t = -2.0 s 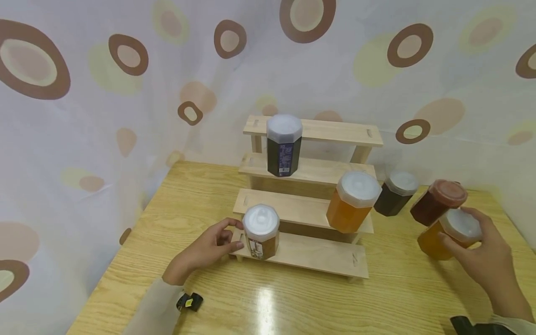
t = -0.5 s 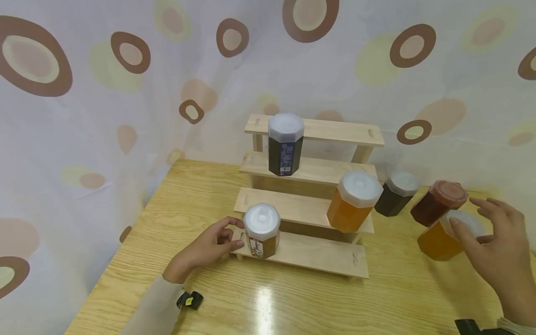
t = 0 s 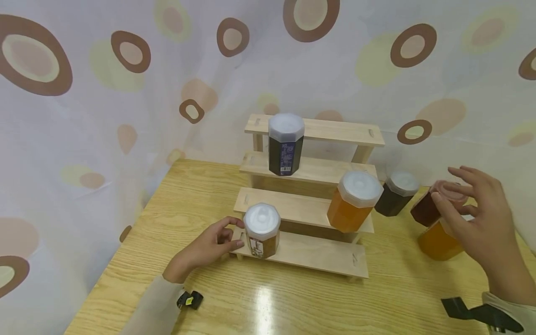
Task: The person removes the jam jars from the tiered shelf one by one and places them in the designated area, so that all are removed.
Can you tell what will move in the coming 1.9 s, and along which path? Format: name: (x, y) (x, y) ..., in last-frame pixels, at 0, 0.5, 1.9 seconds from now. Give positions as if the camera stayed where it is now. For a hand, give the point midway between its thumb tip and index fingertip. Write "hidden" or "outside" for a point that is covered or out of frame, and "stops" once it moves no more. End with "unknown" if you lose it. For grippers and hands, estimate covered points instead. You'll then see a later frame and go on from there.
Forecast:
right hand: (441, 182) (421, 150) (320, 127)

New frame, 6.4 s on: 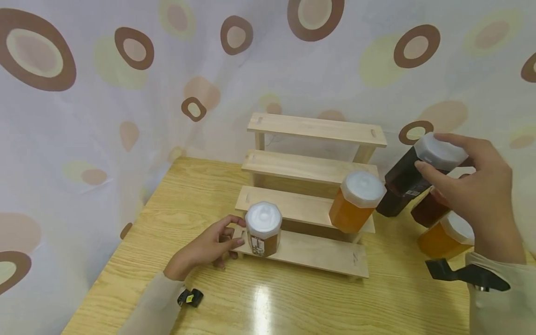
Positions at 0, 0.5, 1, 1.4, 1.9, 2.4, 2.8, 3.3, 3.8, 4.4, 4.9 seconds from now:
dark jam jar with purple label: (421, 167) (418, 192) (407, 207) (404, 215) (402, 218) (401, 218) (401, 218) (408, 216) stops
right hand: (429, 151) (418, 183) (409, 202) (406, 210) (403, 213) (401, 212) (399, 210) (408, 203) (398, 198) (369, 196) (359, 197)

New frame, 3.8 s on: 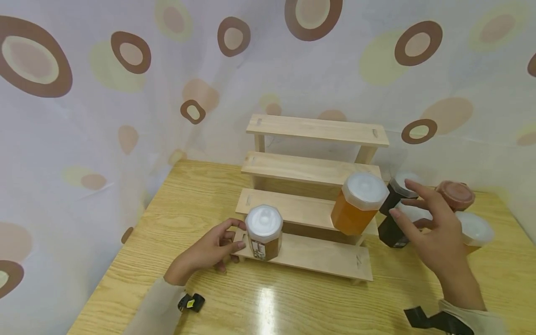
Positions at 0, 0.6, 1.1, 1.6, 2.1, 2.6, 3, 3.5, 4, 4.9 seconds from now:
orange jam jar with white lid: (358, 205) (358, 205) (358, 204) (358, 205) (362, 205) (388, 211) (417, 221) (450, 235) (466, 249) (474, 277)
right hand: (401, 199) (371, 197) (361, 198) (362, 199) (366, 197) (394, 202) (422, 211) (457, 226) (472, 239) (480, 261)

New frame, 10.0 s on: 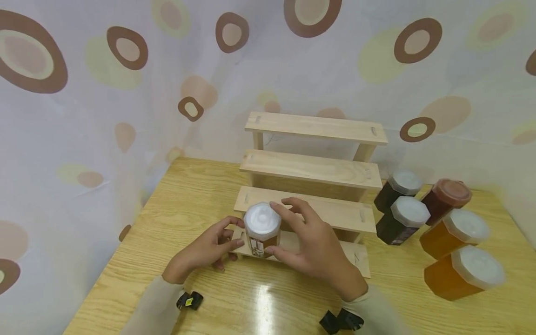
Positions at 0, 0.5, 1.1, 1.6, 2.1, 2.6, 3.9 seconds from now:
brown jam jar with white label: (263, 231) (263, 230) (263, 230) (282, 234) (311, 234) (343, 241) (406, 248)
right hand: (275, 224) (261, 225) (259, 224) (278, 227) (309, 225) (343, 231) (407, 240)

